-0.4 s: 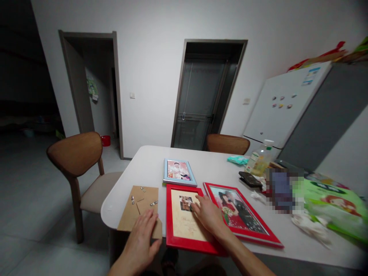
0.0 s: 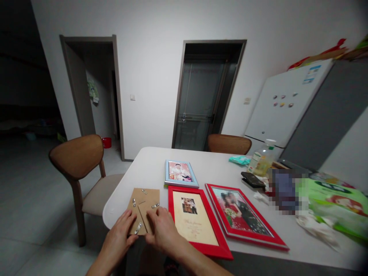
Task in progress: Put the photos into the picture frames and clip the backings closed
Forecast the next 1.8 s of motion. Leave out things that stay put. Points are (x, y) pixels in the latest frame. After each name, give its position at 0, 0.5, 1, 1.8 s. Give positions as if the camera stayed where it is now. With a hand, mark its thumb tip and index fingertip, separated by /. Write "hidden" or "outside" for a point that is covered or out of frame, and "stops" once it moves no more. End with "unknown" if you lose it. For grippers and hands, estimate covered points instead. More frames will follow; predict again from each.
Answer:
brown frame backing board with metal clips: (144, 210) (191, 216) stops
left hand: (132, 233)/(136, 215) (186, 244)/(186, 224) (192, 244)/(190, 226) (193, 258)/(186, 227)
right hand: (146, 236)/(147, 216) (208, 237)/(199, 219) (207, 235)/(200, 221) (206, 217)/(203, 217)

